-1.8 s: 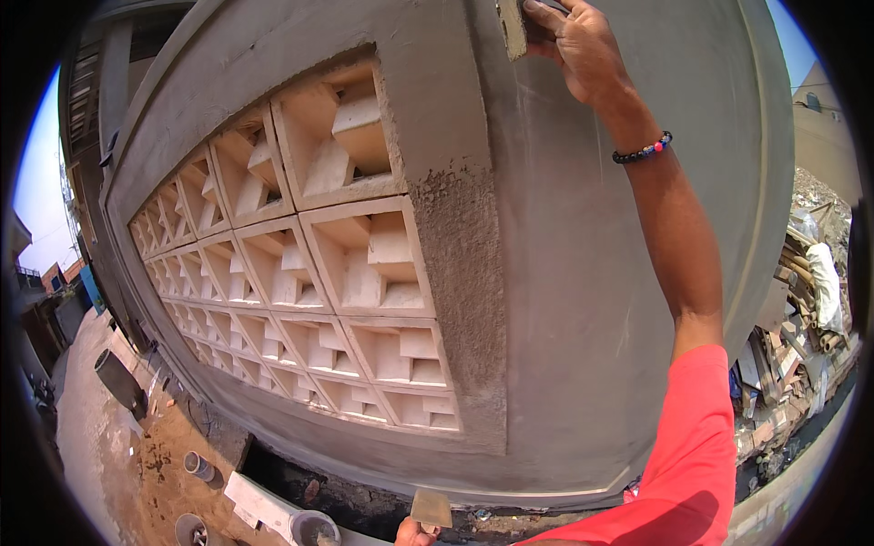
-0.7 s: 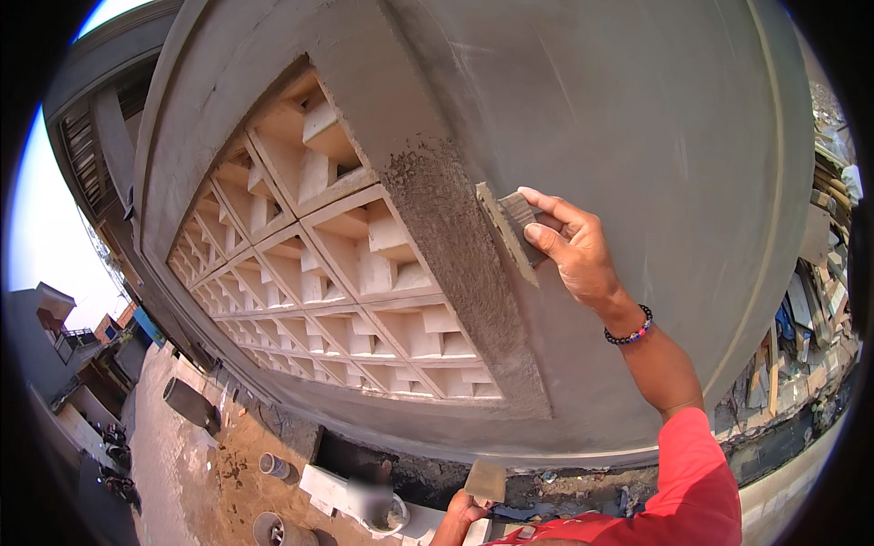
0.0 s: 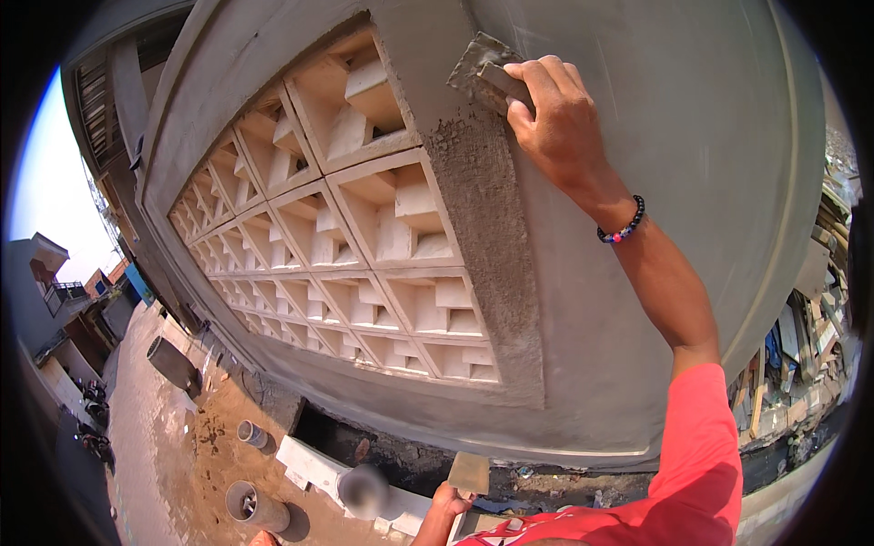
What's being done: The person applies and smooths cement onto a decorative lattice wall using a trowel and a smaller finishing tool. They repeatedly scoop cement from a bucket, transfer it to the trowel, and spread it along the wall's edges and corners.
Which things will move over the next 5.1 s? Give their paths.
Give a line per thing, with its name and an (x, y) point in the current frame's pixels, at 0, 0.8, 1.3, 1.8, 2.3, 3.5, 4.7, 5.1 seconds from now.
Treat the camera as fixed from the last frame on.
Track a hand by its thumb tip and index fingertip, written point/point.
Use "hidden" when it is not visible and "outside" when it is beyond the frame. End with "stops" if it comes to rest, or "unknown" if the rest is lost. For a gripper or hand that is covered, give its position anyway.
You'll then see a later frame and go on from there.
small rectangular finishing trowel with block handle: (492, 76) (465, 170) (501, 46) (537, 83) (470, 107) (480, 166) (515, 141) (572, 173)
right hand: (521, 102)/(514, 76) (499, 170)/(478, 149) (510, 40)/(509, 14) (549, 87)/(543, 49) (504, 103)/(468, 82) (505, 157)/(476, 137) (528, 156)/(530, 122) (600, 176)/(579, 149)

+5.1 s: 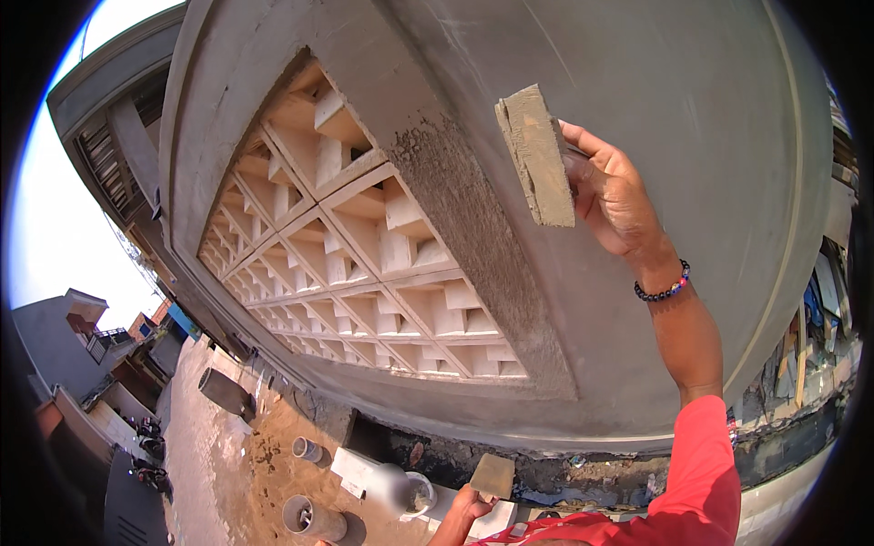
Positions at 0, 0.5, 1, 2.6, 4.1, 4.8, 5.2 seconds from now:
small rectangular finishing trowel with block handle: (537, 157) (411, 64) (451, 58) (476, 36) (522, 174) outside (445, 158)
square-bladed cement trowel: (493, 476) (502, 472) (504, 471) (504, 475) (534, 461) (543, 453) (533, 454)
left hand: (481, 476)/(488, 472) (490, 472)/(497, 467) (493, 470)/(500, 466) (495, 472)/(502, 467) (523, 460)/(529, 456) (532, 450)/(538, 446) (523, 450)/(530, 447)
right hand: (565, 154)/(542, 129) (442, 79)/(427, 51) (457, 51)/(451, 15) (498, 28)/(482, 8) (528, 166)/(529, 129) outside (457, 120)/(417, 117)

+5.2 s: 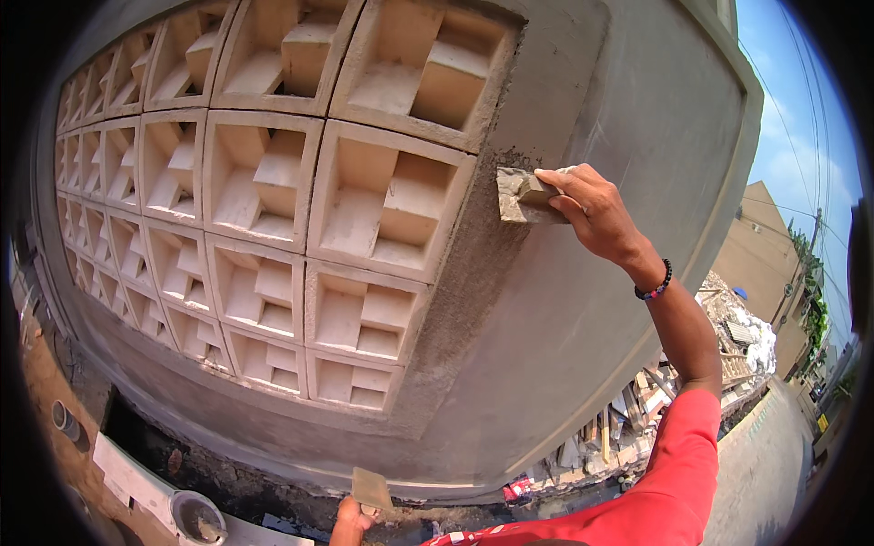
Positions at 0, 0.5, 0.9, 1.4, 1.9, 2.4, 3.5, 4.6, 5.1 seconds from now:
small rectangular finishing trowel with block handle: (531, 195) (605, 16) (523, 200) (603, 40) (535, 228) (609, 23) (615, 43) (621, 113) (563, 63)
right hand: (567, 184)/(551, 157) (615, 7)/outside (561, 188)/(539, 164) (615, 37)/(604, 14) (560, 217)/(546, 189) outside (637, 43)/(637, 29) (632, 127)/(633, 109) (585, 78)/(582, 56)

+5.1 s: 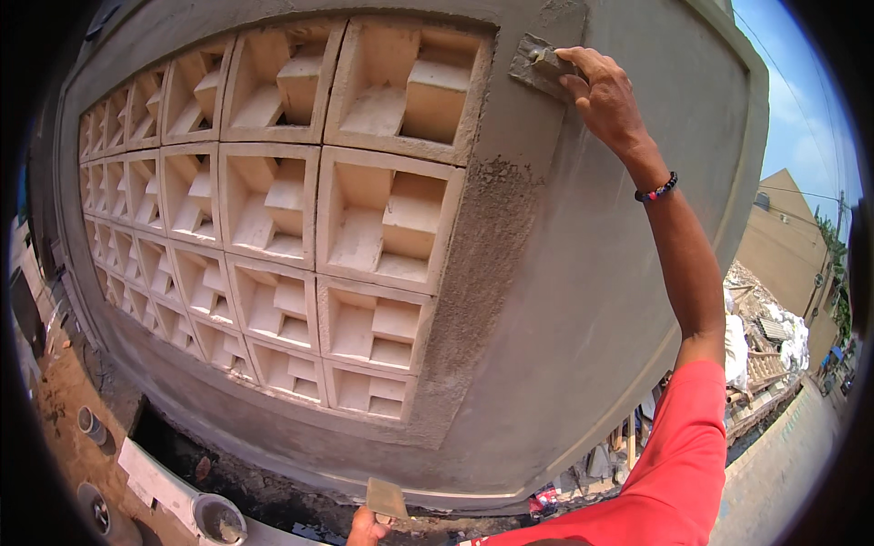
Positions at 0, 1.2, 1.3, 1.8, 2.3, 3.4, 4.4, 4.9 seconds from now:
small rectangular finishing trowel with block handle: (542, 68) (582, 23) (553, 32) (587, 128) (597, 38) (602, 24) (529, 88) (568, 35)
right hand: (567, 80)/(560, 58) (586, 10)/(572, 1) (581, 34)/(568, 16) (600, 135)/(594, 113) (611, 33)/(605, 29) (619, 19)/(616, 13) (565, 80)/(556, 55) (585, 35)/(577, 18)

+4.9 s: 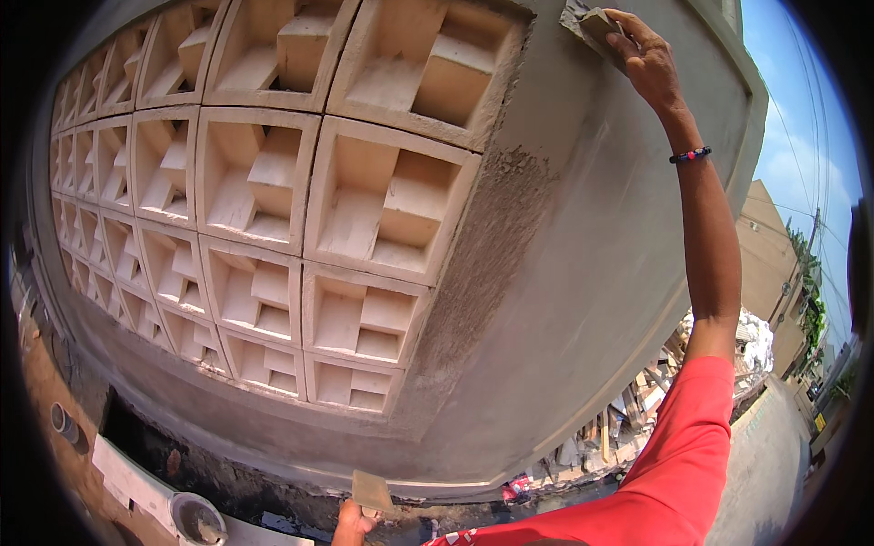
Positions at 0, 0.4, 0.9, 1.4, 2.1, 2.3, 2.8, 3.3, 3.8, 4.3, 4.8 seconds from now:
small rectangular finishing trowel with block handle: (593, 31) (568, 158) (623, 29) (594, 119) (622, 119) (608, 81) (585, 126) (556, 176) (634, 87) (585, 53) (622, 92)
square-bladed cement trowel: (371, 493) (364, 491) (370, 492) (375, 487) (344, 497) (341, 508) (352, 506) (362, 504) (362, 500) stops
left hand: (358, 488)/(364, 484) (352, 489)/(357, 485) (358, 488)/(364, 484) (364, 484)/(370, 481) (333, 496)/(337, 494) (329, 508)/(334, 504) (341, 508)/(346, 502) (352, 503)/(356, 500) (353, 500)/(357, 496) (349, 495)/(354, 491) (345, 496)/(352, 492)
right hand: (611, 35)/(605, 17) (587, 159)/(583, 132) (640, 30)/(637, 20) (607, 125)/(606, 106) (643, 127)/(638, 108) (645, 74)/(641, 60) (642, 50)/(639, 33) (570, 184)/(574, 160) (649, 90)/(656, 73) (611, 66)/(609, 41) (634, 104)/(636, 79)

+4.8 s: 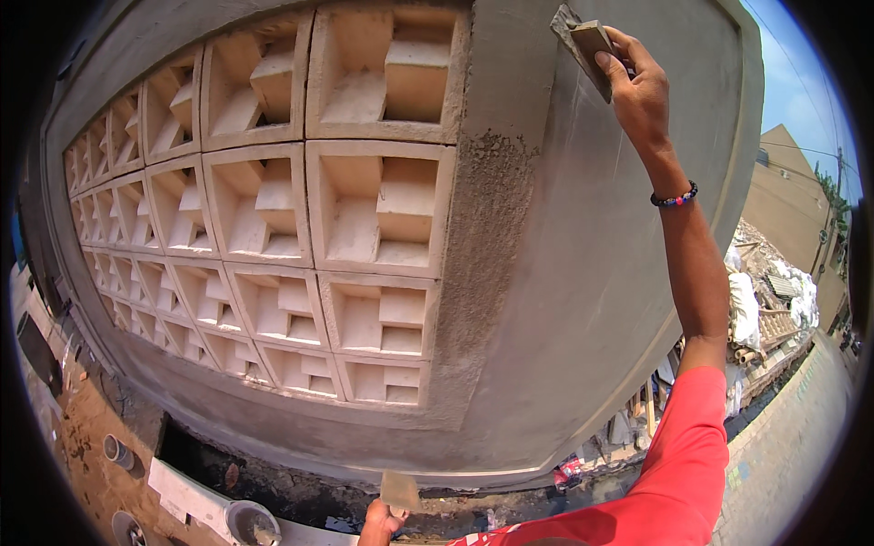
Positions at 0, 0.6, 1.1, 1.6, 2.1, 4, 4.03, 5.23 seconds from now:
small rectangular finishing trowel with block handle: (584, 51) (502, 149) (584, 8) (581, 17) (557, 152) outside outside (566, 66)
right hand: (600, 59)/(596, 33) (539, 152)/(520, 127) (614, 2)/outside (595, 17)/(591, 4) (571, 159)/(574, 135) outside outside (580, 72)/(580, 52)

